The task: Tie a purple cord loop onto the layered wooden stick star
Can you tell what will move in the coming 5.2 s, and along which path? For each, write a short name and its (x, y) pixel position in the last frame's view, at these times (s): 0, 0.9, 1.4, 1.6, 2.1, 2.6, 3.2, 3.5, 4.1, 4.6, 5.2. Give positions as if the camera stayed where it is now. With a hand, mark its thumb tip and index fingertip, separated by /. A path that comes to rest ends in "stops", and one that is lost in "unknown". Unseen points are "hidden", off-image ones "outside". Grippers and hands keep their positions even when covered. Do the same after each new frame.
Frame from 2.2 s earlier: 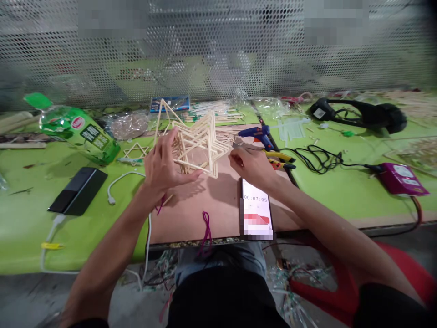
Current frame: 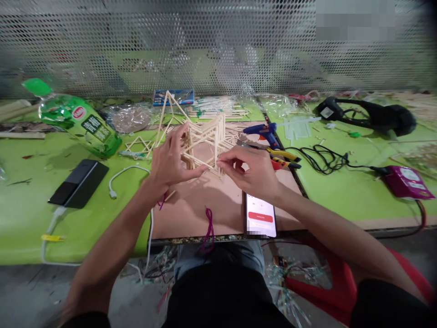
layered wooden stick star: (208, 146) (212, 159) (216, 168) (214, 167) (198, 152) (196, 144) (208, 141) (221, 146) (235, 150) (243, 158) (245, 159)
left hand: (208, 171)/(189, 124) (203, 170)/(198, 133) (206, 172)/(204, 143) (206, 168)/(202, 142) (193, 151)/(181, 132) (202, 157)/(176, 126) (203, 150)/(199, 141) (217, 165)/(210, 150) (219, 174)/(210, 148) (211, 163)/(208, 160) (225, 183)/(222, 153)
right hand: (222, 163)/(220, 164) (231, 180)/(223, 177) (231, 190)/(229, 185) (232, 180)/(232, 178) (239, 153)/(244, 155) (214, 163)/(214, 150) (239, 131)/(234, 127) (241, 137)/(241, 126) (252, 139)/(251, 125) (261, 151)/(256, 129) (260, 172)/(271, 128)

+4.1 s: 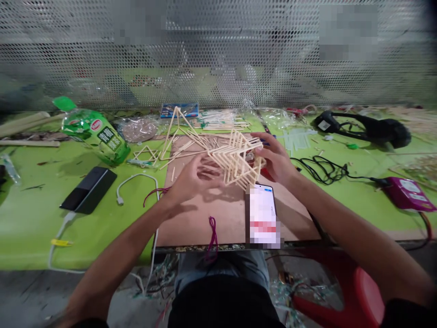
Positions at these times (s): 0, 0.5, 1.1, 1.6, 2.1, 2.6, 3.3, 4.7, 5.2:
layered wooden stick star: (238, 160) (246, 168) (247, 168) (243, 157) (253, 159) (247, 159) (245, 158) (236, 165) (237, 172)
left hand: (223, 182)/(214, 158) (216, 172)/(213, 169) (229, 191)/(226, 163) (229, 186)/(220, 164) (223, 176)/(223, 173) (224, 177)/(223, 176) (217, 174)/(216, 174) (202, 164)/(205, 155) (222, 186)/(230, 180)
right hand: (254, 150)/(252, 137) (262, 161)/(257, 141) (262, 181)/(271, 141) (262, 179)/(269, 136) (254, 185)/(269, 154) (246, 186)/(264, 158) (244, 184)/(258, 158) (244, 177)/(248, 159) (236, 196)/(247, 172)

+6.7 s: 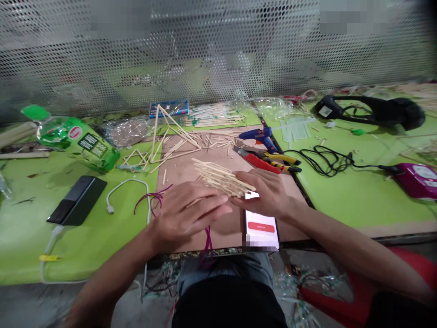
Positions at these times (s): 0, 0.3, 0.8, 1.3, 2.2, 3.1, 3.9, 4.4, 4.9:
layered wooden stick star: (223, 179) (216, 179) (213, 178) (216, 180) (229, 176) (229, 179) (228, 182) (229, 176) (225, 181)
left hand: (224, 210)/(228, 199) (223, 210)/(234, 200) (222, 204)/(231, 197) (219, 196)/(225, 193) (188, 165)/(185, 164) (207, 182)/(207, 178) (204, 183)/(206, 179) (207, 180)/(205, 174) (208, 181)/(210, 176)
right hand: (230, 196)/(233, 176) (228, 197)/(225, 180) (225, 197)/(221, 181) (224, 200)/(222, 178) (247, 185)/(243, 168) (244, 192)/(243, 175) (241, 195)/(238, 182) (240, 190)/(238, 177) (237, 195)/(232, 186)

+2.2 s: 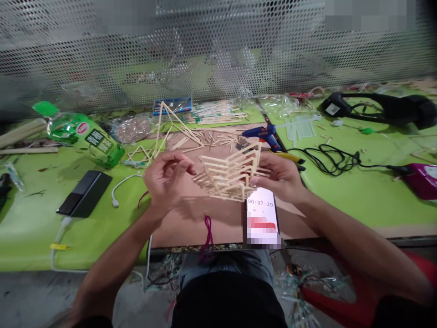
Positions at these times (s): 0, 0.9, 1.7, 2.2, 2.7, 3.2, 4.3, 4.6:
layered wooden stick star: (231, 172) (231, 176) (230, 178) (231, 173) (227, 177) (233, 171) (231, 181) (234, 181)
left hand: (190, 161)/(188, 160) (209, 178)/(209, 174) (206, 179)/(208, 175) (209, 176)/(208, 170) (211, 177)/(212, 172) (181, 151)/(180, 152) (196, 161)/(203, 154) (197, 164)/(201, 159)
right hand: (249, 182)/(245, 165) (246, 188)/(245, 172) (242, 191)/(240, 179) (242, 186)/(240, 174) (239, 192)/(234, 182) (244, 182)/(244, 168) (246, 175)/(241, 159) (250, 172)/(244, 157)

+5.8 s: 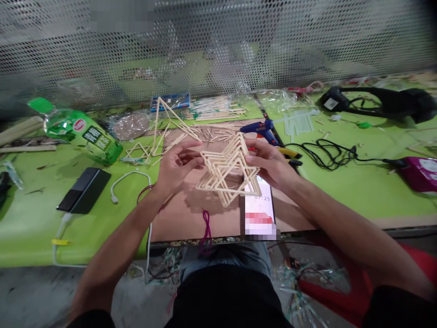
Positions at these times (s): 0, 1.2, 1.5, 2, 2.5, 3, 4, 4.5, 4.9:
layered wooden stick star: (228, 169) (195, 153) (197, 155) (208, 172) (219, 168) (224, 165) (228, 176) (226, 186) (222, 183)
smartphone with lit screen: (259, 209) (258, 193) (264, 180) (271, 183) stops
wooden stick pyramid frame: (166, 124) (166, 124) (166, 124) (166, 124) (166, 124) (171, 128) (202, 160) (204, 156) (207, 157)
left hand: (205, 161)/(202, 145) (170, 140)/(163, 135) (175, 144)/(167, 137) (191, 156)/(186, 149) (171, 138)/(169, 134) (162, 135)/(156, 120) (194, 168)/(184, 144) (203, 201)/(199, 145) (199, 192)/(198, 151)
right hand: (243, 160)/(241, 146) (251, 202)/(263, 170) (260, 186)/(273, 155) (223, 191)/(213, 154) (234, 181)/(225, 151) (237, 182)/(233, 147) (244, 190)/(232, 156) (256, 183)/(226, 169) (248, 176)/(220, 176)

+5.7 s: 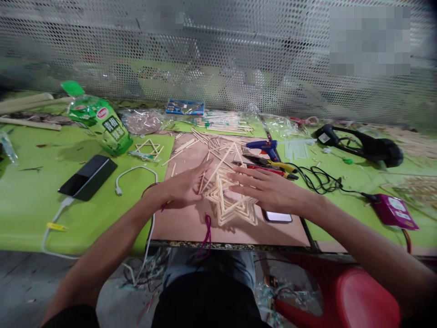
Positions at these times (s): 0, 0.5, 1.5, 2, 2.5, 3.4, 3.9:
layered wooden stick star: (231, 198) (226, 191) (224, 188) (224, 188) (223, 189) (226, 187) (215, 181)
left hand: (202, 198)/(215, 161) (202, 201)/(220, 168) (211, 164)/(212, 143) (210, 171)/(212, 144) (212, 181)/(211, 144) (214, 194)/(214, 147) (212, 198)/(215, 148)
right hand: (260, 191)/(229, 190) (251, 179)/(226, 181) (241, 198)/(236, 185) (244, 196)/(238, 188) (240, 203)/(234, 186) (229, 202)/(230, 184) (214, 203)/(215, 186)

